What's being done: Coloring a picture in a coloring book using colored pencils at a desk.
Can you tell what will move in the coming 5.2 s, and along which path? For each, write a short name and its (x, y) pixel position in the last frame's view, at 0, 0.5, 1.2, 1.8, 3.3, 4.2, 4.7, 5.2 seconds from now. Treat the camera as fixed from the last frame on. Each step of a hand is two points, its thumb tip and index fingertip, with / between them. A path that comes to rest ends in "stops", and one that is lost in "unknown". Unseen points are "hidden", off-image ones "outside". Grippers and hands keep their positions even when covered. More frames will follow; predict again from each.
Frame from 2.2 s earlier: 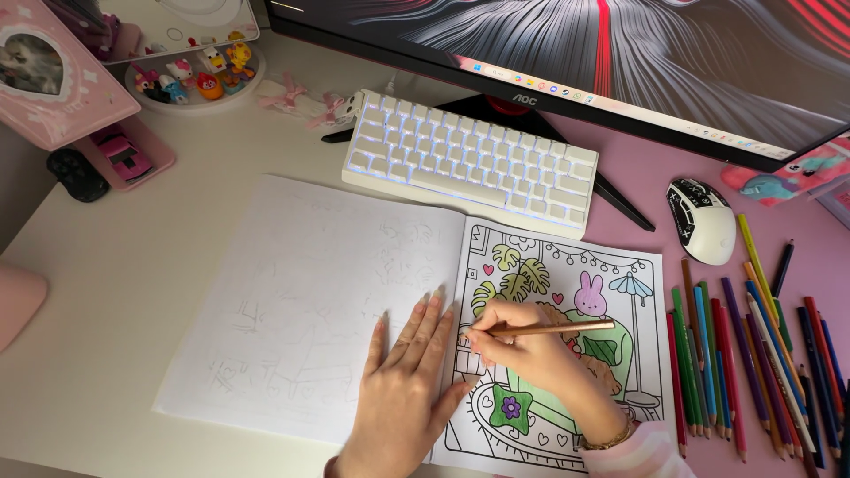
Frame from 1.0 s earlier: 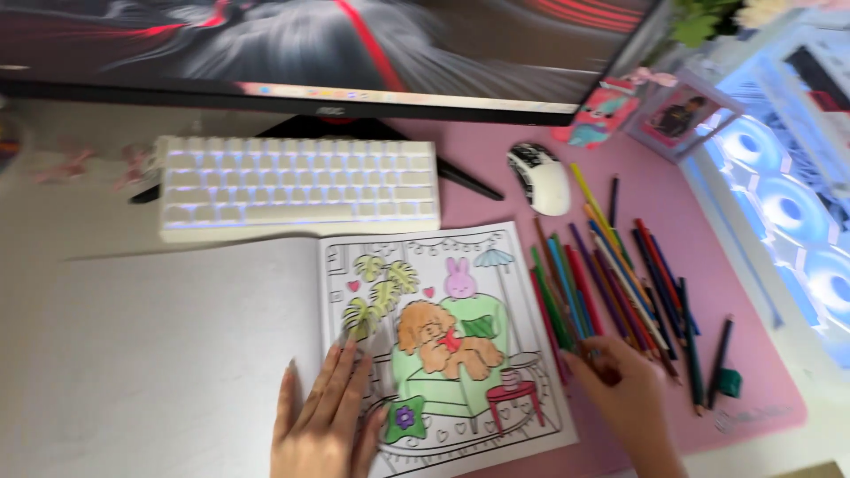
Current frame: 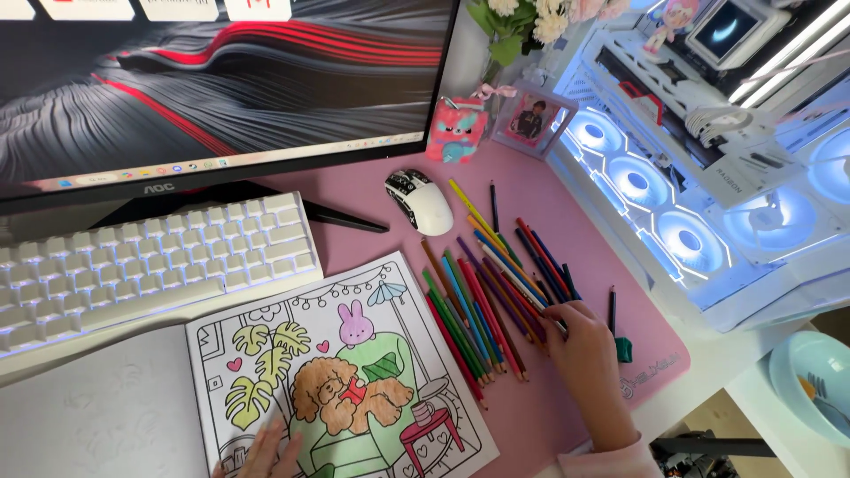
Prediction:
dark brown colored pencil with gold lettering: (538, 305) (535, 301) (357, 311) (330, 412) (343, 410) stops
left hand: (294, 468)/(298, 440) (269, 475)/(279, 445) outside outside outside outside stops
right hand: (547, 322)/(547, 316) (552, 316)/(550, 313) (278, 405)/(286, 396) outside outside outside outside outside

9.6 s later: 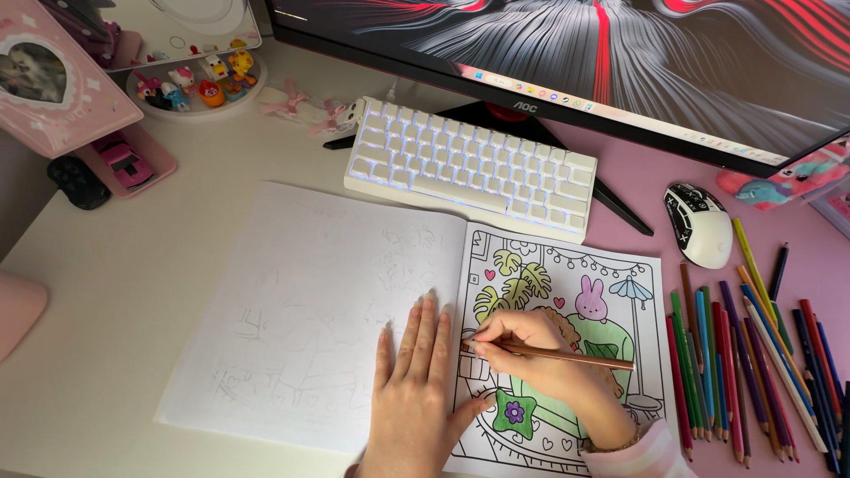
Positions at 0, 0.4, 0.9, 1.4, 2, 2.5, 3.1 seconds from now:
dark brown colored pencil with gold lettering: (552, 355) (554, 355) (555, 357) (555, 352) (555, 353) (556, 356) (576, 369)
right hand: (481, 356)/(486, 352) (483, 356)/(489, 352) (483, 354)/(489, 354) (482, 352)/(491, 352) (485, 355)/(492, 357) (480, 354)/(492, 356) (506, 366)/(499, 346)

